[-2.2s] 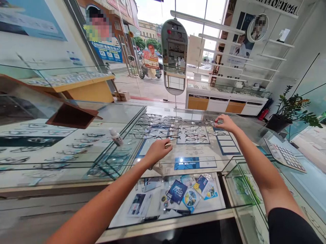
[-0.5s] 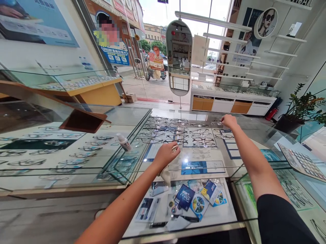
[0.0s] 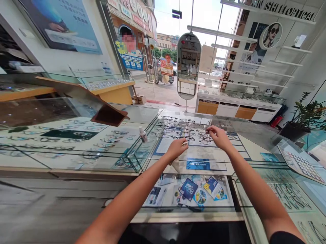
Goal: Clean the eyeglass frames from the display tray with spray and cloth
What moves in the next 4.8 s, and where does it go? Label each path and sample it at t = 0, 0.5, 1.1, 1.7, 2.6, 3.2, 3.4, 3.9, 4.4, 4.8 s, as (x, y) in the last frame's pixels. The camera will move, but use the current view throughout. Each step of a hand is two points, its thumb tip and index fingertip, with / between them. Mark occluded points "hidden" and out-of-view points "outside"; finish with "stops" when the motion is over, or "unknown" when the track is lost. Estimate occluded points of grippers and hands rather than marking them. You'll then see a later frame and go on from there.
dark thin-rimmed eyeglasses: (207, 132) (195, 147) (194, 148) (194, 148) (192, 149) (198, 146) (200, 146) (198, 145) (194, 146) (194, 147)
beige cleaning cloth: (176, 161) (173, 164) (176, 167) (178, 166) (179, 169) (167, 159) (167, 161) (182, 173) (178, 170) (178, 169)
left hand: (186, 146)/(184, 146) (187, 145)/(184, 147) (190, 141)/(187, 148) (194, 149)/(190, 149) (191, 149)/(188, 155) (177, 139)/(180, 139) (177, 138)/(178, 136) (196, 147)/(195, 152) (194, 145)/(191, 151) (195, 146)/(190, 152)
right hand: (210, 132)/(205, 131) (199, 147)/(192, 146) (198, 147)/(193, 145) (196, 147)/(194, 146) (194, 150)/(191, 150) (202, 147)/(200, 149) (203, 145)/(201, 147) (201, 144)/(200, 145) (197, 147)/(198, 146) (194, 149)/(195, 150)

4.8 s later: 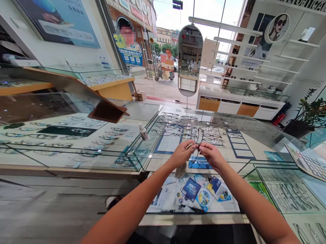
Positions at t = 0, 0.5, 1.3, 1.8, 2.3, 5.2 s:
dark thin-rimmed eyeglasses: (198, 145) (205, 142) (221, 130) (219, 131) (223, 129) (227, 137)
beige cleaning cloth: (181, 169) (180, 169) (158, 135) (165, 150) stops
left hand: (198, 145)/(194, 150) (193, 141)/(190, 147) (167, 132)/(158, 131) (192, 145)/(191, 134) (129, 163)/(129, 146) unknown
right hand: (198, 147)/(199, 148) (208, 140)/(209, 140) (220, 132)/(221, 132) (218, 132)/(221, 132) (222, 130)/(222, 130) (231, 137)/(228, 138)

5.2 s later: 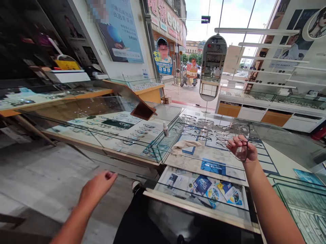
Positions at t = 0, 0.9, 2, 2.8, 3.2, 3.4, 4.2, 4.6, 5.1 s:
dark thin-rimmed eyeglasses: (243, 144) (233, 138) (211, 152) (218, 148) (221, 144) (223, 142) (223, 139) (222, 140) (222, 144)
beige cleaning cloth: (183, 146) (183, 146) (183, 146) (183, 146) (183, 146) (183, 146) (185, 145) (193, 142) (196, 150)
small white spray bottle: (166, 129) (185, 126) (196, 146) (203, 150) (166, 122) (165, 123) stops
right hand: (248, 144)/(245, 145) (230, 138)/(232, 139) (209, 152)/(210, 154) (216, 147)/(217, 148) (222, 140)/(224, 142) (223, 138)/(225, 140) (223, 135)/(225, 137) (222, 135)/(224, 138) (222, 140)/(224, 142)

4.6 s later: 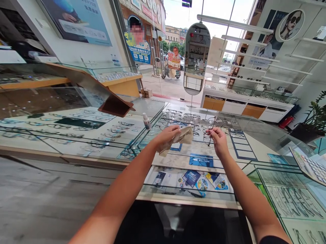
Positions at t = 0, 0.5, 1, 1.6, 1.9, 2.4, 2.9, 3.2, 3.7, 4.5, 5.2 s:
dark thin-rimmed eyeglasses: (209, 134) (210, 138) (207, 143) (201, 144) (201, 144) (203, 144) (204, 144) (204, 144) (203, 145) (206, 143) (202, 145)
beige cleaning cloth: (179, 138) (183, 148) (190, 154) (191, 162) (194, 160) (193, 161) (196, 160) (195, 158) (195, 161) (199, 164) (195, 167)
left hand: (181, 132)/(176, 133) (188, 136)/(189, 132) (195, 146)/(194, 137) (196, 149)/(198, 141) (199, 148)/(198, 142) (200, 151)/(197, 147) (197, 149)/(197, 149) (195, 149)/(194, 152) (196, 150)/(198, 153) (197, 143)/(194, 150) (203, 152)/(198, 148)
right hand: (209, 130)/(211, 132) (209, 134)/(211, 136) (208, 139)/(208, 141) (201, 143)/(201, 145) (200, 142)/(202, 144) (204, 140)/(205, 142) (207, 140)/(208, 141) (206, 142)/(206, 142) (203, 146)/(203, 146) (206, 139)/(208, 140) (202, 142)/(204, 143)

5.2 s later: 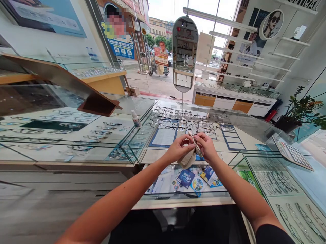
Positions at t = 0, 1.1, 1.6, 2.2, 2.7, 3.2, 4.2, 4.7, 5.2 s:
dark thin-rimmed eyeglasses: (195, 140) (194, 138) (193, 138) (195, 137) (192, 139) (198, 136) (187, 144) stops
beige cleaning cloth: (187, 155) (186, 154) (185, 153) (189, 155) (184, 155) (185, 146) (178, 152) (176, 154) (175, 153)
left hand: (196, 145)/(191, 143) (191, 138)/(197, 139) (195, 144)/(195, 140) (193, 140)/(195, 144) (190, 136)/(188, 145) (180, 128)/(185, 138) (184, 131)/(183, 140) (184, 131)/(182, 139) (187, 134)/(181, 140)
right hand: (195, 136)/(197, 137) (194, 138)/(195, 139) (193, 138)/(194, 139) (195, 136)/(197, 139) (191, 139)/(192, 139) (198, 133)/(199, 137) (188, 144)/(189, 148) (188, 145)/(188, 148) (186, 147)/(185, 150)

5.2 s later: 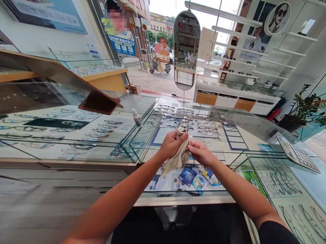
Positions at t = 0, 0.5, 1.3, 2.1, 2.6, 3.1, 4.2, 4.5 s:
dark thin-rimmed eyeglasses: (187, 144) (186, 147) (194, 131) (204, 132) (196, 141) (197, 138) (205, 89) (206, 92)
beige cleaning cloth: (177, 153) (178, 151) (185, 135) (177, 140) (183, 145) (176, 136) (162, 100) (163, 103)
left hand: (189, 133)/(183, 139) (187, 130)/(184, 139) (176, 121)/(186, 121) (184, 127)/(180, 135) (195, 147)/(190, 129) (192, 137)/(187, 122) (188, 96)/(176, 72) (189, 98)/(176, 76)
right hand: (188, 147)/(187, 150) (187, 146)/(186, 150) (195, 137)/(195, 138) (206, 130)/(206, 132) (202, 142)/(204, 146) (206, 129)/(203, 137) (219, 104)/(231, 86) (224, 105)/(238, 89)

